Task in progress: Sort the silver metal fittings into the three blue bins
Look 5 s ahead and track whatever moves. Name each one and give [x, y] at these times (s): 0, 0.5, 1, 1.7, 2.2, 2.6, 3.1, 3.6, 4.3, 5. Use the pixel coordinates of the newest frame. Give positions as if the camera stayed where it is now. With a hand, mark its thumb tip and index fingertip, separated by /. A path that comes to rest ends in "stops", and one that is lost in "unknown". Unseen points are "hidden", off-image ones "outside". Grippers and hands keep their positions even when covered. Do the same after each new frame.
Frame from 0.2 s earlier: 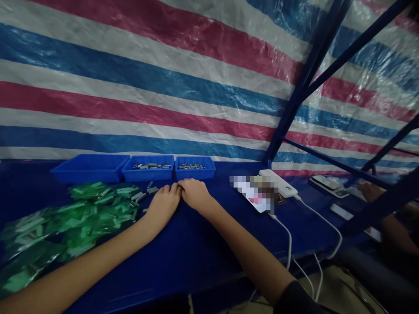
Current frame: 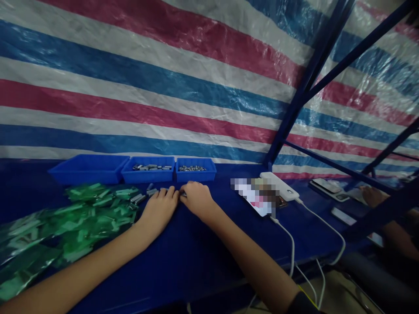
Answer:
small silver metal fitting: [183, 194] [179, 187] [164, 183] [180, 175] [175, 183] [164, 176] [168, 179] [165, 181] [176, 178] hidden
left hand: [173, 199]/[174, 199] [175, 186]/[173, 190] [157, 178]/[169, 190] [166, 200]/[165, 195] [190, 218]/[190, 213] [189, 215]/[187, 213] [169, 184]/[169, 187] [165, 178]/[166, 178] [195, 231]/[187, 232] [201, 259]/[189, 254]
right hand: [181, 195]/[181, 195] [178, 190]/[170, 179] [166, 184]/[165, 174] [182, 172]/[181, 176] [174, 179]/[176, 182] [167, 173]/[165, 169] [171, 177]/[171, 184] [167, 181]/[162, 182] [173, 178]/[177, 178] [151, 222]/[153, 210]

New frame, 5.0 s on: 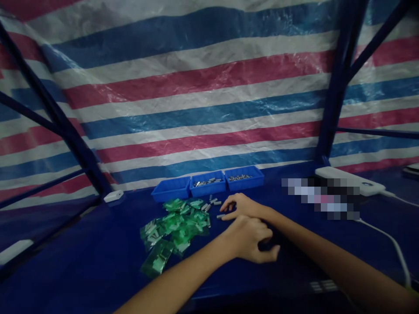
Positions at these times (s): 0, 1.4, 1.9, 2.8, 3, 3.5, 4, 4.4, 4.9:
small silver metal fitting: [221, 216] [225, 187] [227, 188] [232, 185] [226, 182] [230, 191] [223, 183] [228, 185] [235, 187]
left hand: [278, 251]/[264, 246] [225, 187]/[232, 188] [224, 188]/[229, 193] [243, 213]/[243, 212] [245, 215]/[249, 213] [231, 192]/[231, 187] [225, 184]/[223, 177] [230, 187]/[229, 182] [237, 204]/[229, 202]
right hand: [223, 220]/[220, 212] [227, 186]/[224, 187] [229, 185]/[226, 187] [231, 182]/[231, 185] [227, 182]/[224, 171] [229, 182]/[226, 188] [229, 184]/[225, 184] [231, 184]/[226, 185] [234, 183]/[235, 187]

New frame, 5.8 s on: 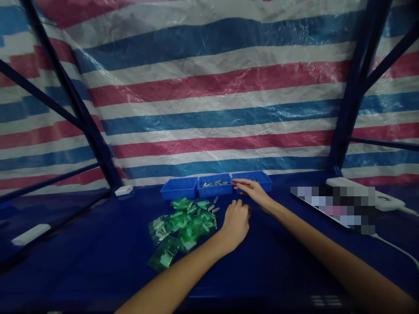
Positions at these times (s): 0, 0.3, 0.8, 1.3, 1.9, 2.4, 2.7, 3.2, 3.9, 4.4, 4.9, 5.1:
small silver metal fitting: hidden hidden hidden hidden hidden [220, 208] [219, 209] [222, 200] [226, 186] stops
left hand: [247, 213]/[250, 213] [238, 190]/[240, 186] [236, 186]/[235, 187] [267, 224]/[264, 213] [266, 229]/[269, 214] [263, 228]/[267, 218] [263, 227]/[267, 216] [264, 231]/[268, 212] [263, 225]/[265, 215] [227, 186]/[232, 196] stops
right hand: [236, 184]/[232, 180] [239, 187]/[232, 193] [240, 184]/[236, 185] [240, 185]/[240, 191] [221, 220]/[214, 212] [222, 210]/[218, 210] [221, 210]/[215, 211] [217, 232]/[207, 212] [230, 188]/[226, 189] [232, 187]/[233, 188] [230, 188]/[227, 188] [231, 186]/[228, 186]

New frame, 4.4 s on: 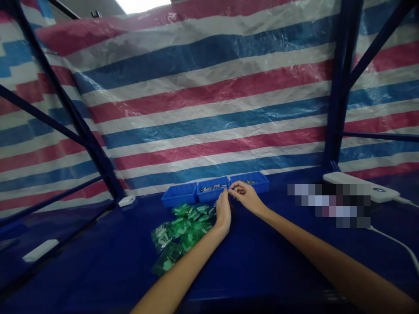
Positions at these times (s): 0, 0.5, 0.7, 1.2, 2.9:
left hand: [225, 190]/[230, 199] [224, 189]/[233, 198] [222, 191]/[230, 198] [276, 240]/[271, 239] unknown
right hand: [229, 190]/[231, 191] [227, 192]/[225, 192] [228, 189]/[226, 190] [227, 188]/[229, 188] [199, 216]/[199, 219]

